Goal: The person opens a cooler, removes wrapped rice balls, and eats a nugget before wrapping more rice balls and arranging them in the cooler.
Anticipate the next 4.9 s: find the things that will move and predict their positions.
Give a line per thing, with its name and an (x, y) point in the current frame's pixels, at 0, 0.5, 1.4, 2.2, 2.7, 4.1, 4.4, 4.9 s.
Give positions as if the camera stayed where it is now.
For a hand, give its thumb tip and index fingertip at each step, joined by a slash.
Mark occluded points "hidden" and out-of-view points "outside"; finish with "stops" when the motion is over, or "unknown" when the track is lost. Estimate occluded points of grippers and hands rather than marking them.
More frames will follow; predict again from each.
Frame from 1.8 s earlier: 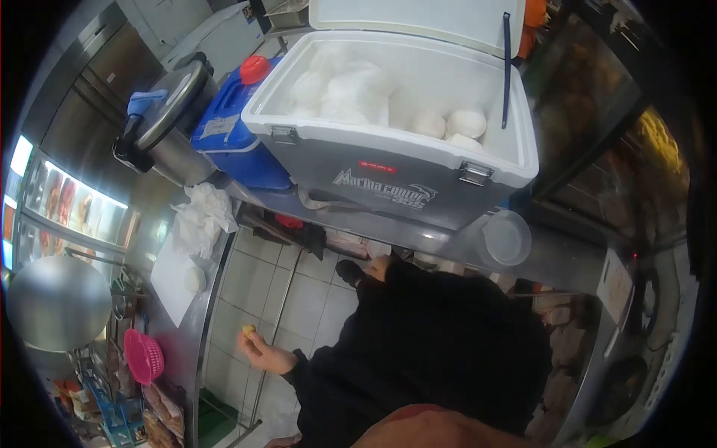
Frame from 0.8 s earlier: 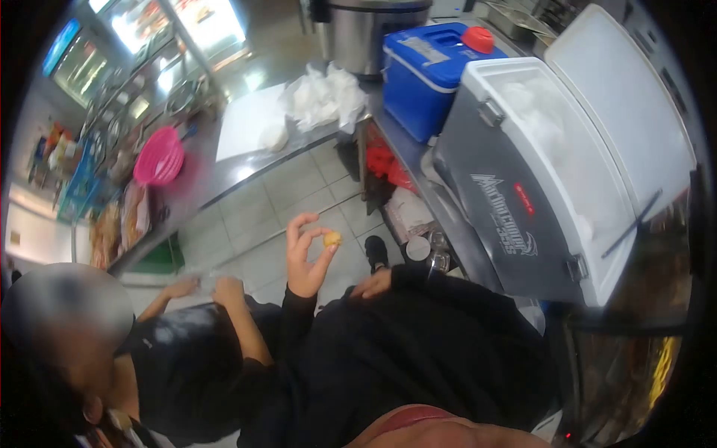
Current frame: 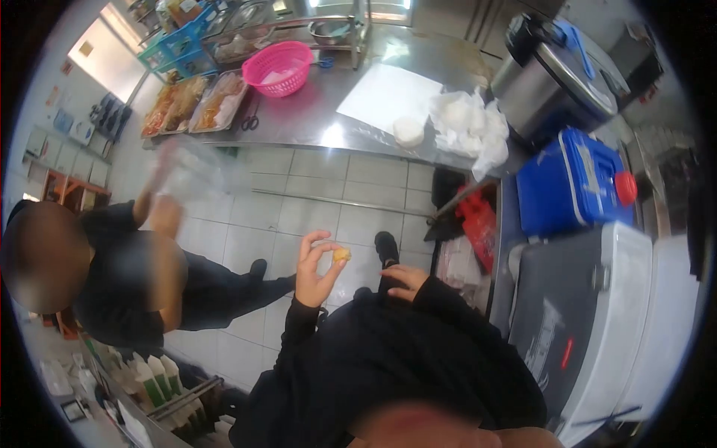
yellow nugget: (342, 255) (367, 159) (341, 181) (367, 172) (336, 133) (182, 80) (191, 54) (195, 58)
paper-wrapped rice ball: (408, 131) (407, 128) (451, 149) (402, 124) stops
left hand: (344, 261)/(339, 249) (370, 167)/(364, 155) (343, 186)/(334, 177) (372, 176)/(363, 167) (340, 136)/(333, 127) (183, 80)/(184, 78) (189, 55)/(190, 53) (193, 58)/(195, 58)
right hand: (392, 291)/(385, 271) (406, 133)/(417, 110) (513, 83)/(417, 49) (392, 127)/(400, 103) (341, 138)/(336, 130) outside outside outside

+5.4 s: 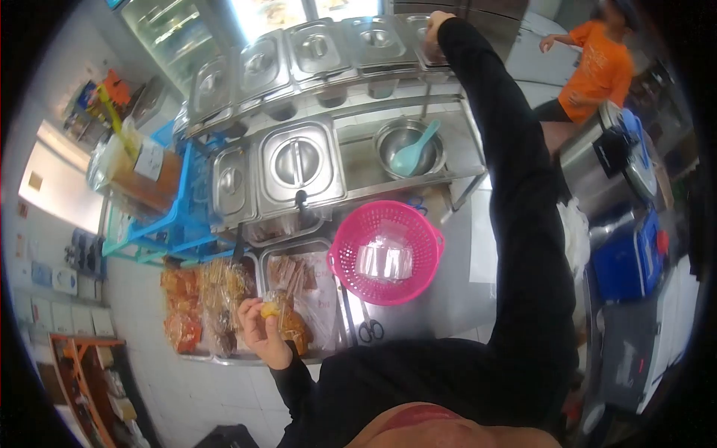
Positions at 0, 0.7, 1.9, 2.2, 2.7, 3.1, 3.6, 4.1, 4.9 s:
yellow nugget: (270, 310) (220, 345) (195, 325) (198, 326) (205, 341) (213, 337) (221, 306) (212, 307) (227, 300)
steel pan lid: (317, 48) (317, 48) (305, 50) (303, 49) (304, 47) (318, 47) (304, 51) (250, 65) (243, 66)
left hand: (270, 314)/(265, 305) (220, 349)/(217, 340) (194, 329)/(192, 322) (199, 330)/(196, 322) (207, 345)/(204, 339) (214, 340)/(214, 336) (224, 311)/(220, 304) (212, 311)/(209, 304) (228, 308)/(223, 294)
right hand: (429, 38)/(429, 33) (315, 45)/(316, 39) (317, 41)/(321, 36) (312, 42)/(322, 31) (313, 37)/(319, 27) (320, 23)/(328, 20) (307, 43)/(315, 31) (250, 61)/(263, 40) (317, 68)/(314, 62)

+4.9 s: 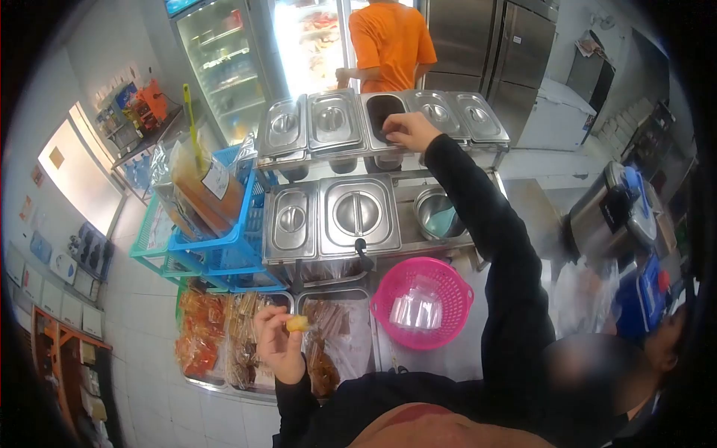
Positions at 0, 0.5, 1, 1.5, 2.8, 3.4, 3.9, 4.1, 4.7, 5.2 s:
yellow nugget: (297, 324) (297, 310) (338, 179) (369, 114) (374, 95) (354, 94) (307, 367) (252, 417) (200, 429) hidden
small black sauce ladle: (390, 127) (406, 96) (418, 109) (429, 107) (436, 83) (427, 94) (382, 118) (354, 108) hidden hidden
left hand: (298, 331)/(291, 318) (306, 317)/(290, 303) (342, 189)/(331, 173) (373, 117)/(362, 114) (378, 101)/(367, 96) (353, 102)/(347, 91) (305, 362)/(290, 344) (248, 430)/(229, 418) (198, 433)/(182, 436) (181, 353)/(180, 340)
right hand: (391, 133)/(389, 127) (417, 86)/(410, 79) (435, 107)/(435, 103) (468, 105)/(472, 107) (475, 80)/(479, 81) (457, 93)/(461, 92) (397, 124)/(389, 110) (347, 115)/(347, 107) (329, 113)/(338, 103) (346, 95)/(351, 89)

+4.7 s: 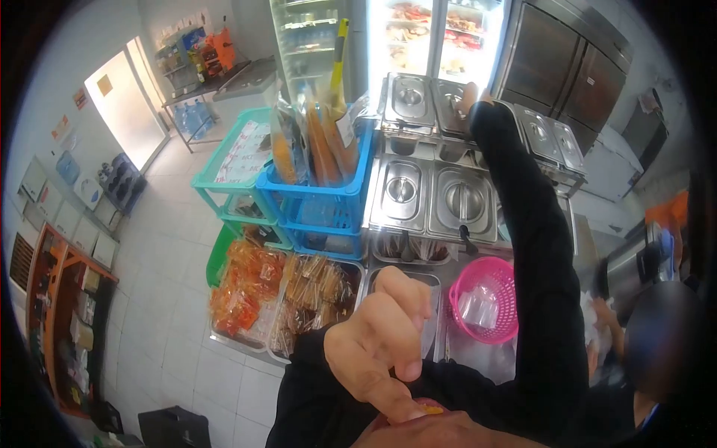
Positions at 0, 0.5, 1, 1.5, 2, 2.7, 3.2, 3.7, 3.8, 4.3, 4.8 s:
paper-wrapped rice ball: hidden hidden hidden hidden hidden hidden (568, 371) (548, 395) (554, 390) (561, 387) (551, 419)
steel pan lid: (454, 105) (460, 102) (495, 112) (555, 151) stops
left hand: (410, 420)/(395, 432) (320, 311)/(322, 293) (279, 334)/(282, 332) (467, 353)/(462, 355) outside (557, 386)/(565, 374) (567, 377)/(573, 362) (544, 369)/(541, 384) (551, 367)/(550, 379) (550, 390)/(555, 375) (542, 410)/(550, 399)
right hand: (457, 102)/(465, 96) (474, 92)/(477, 87) (504, 100)/(506, 98) (545, 324)/(550, 322) outside outside outside (551, 412)/(568, 396) (551, 409)/(568, 393) (561, 413)/(569, 412) (549, 421)/(563, 418)

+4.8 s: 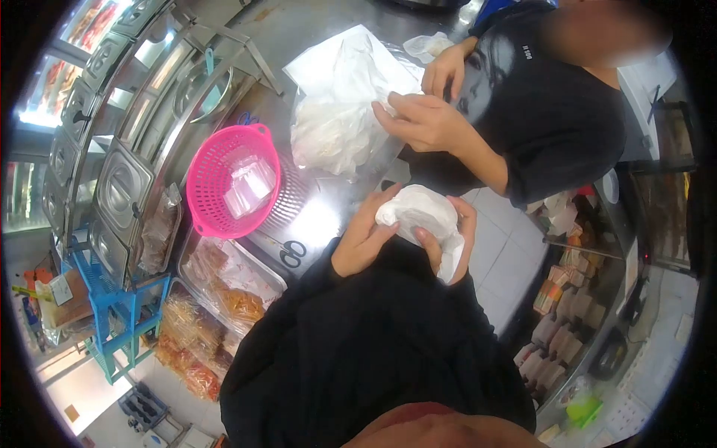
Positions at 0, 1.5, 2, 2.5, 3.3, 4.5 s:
paper-wrapped rice ball: (423, 217) (373, 208) (364, 210) (351, 208) (400, 372) (596, 174)
left hand: (393, 223)/(397, 191) (348, 233)/(343, 150) (374, 247)/(308, 152) (355, 234)/(312, 169) (339, 348)/(297, 229) (598, 175)/(596, 163)
right hand: (417, 230)/(446, 199) (388, 247)/(400, 197) (398, 210)/(403, 198) (404, 190)/(409, 183) (459, 400)/(512, 377) (597, 199)/(597, 197)

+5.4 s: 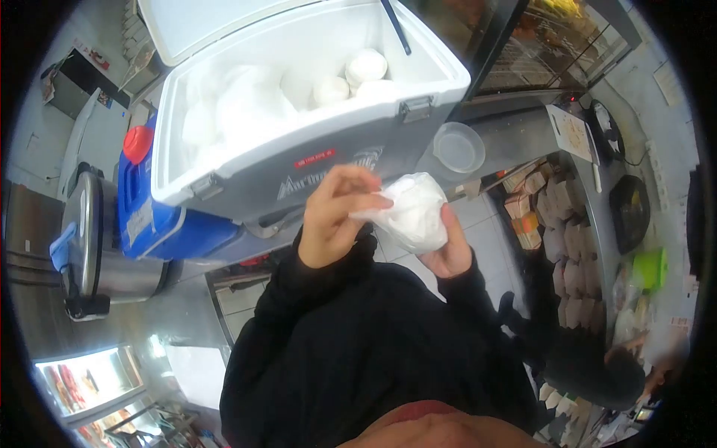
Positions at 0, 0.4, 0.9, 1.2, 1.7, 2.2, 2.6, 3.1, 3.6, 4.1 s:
paper-wrapped rice ball: (413, 212) (373, 138) (341, 120) (408, 54) outside (213, 20) (149, 38) (141, 199) (134, 178) (134, 178)
paper-wrapped rice ball: (330, 92) (330, 92) (330, 92) (328, 93) (323, 94) (318, 95) (327, 99) (294, 45) (258, 52) (295, 140)
left hand: (372, 212)/(384, 201) (296, 152)/(289, 139) (289, 71)/(290, 66) (353, 19)/(361, 4) outside (183, 15)/(207, 10) (104, 52)/(124, 31) (129, 195)/(124, 191) (220, 61)/(210, 31) (241, 95)/(207, 47)
right hand: (447, 204)/(409, 188) (387, 134)/(367, 101) (344, 122)/(328, 102) (386, 51)/(382, 14) outside (319, 80)/(302, 80) (323, 97)/(321, 98) (283, 43)/(260, 32) (232, 20)/(231, 37) (232, 41)/(248, 32)

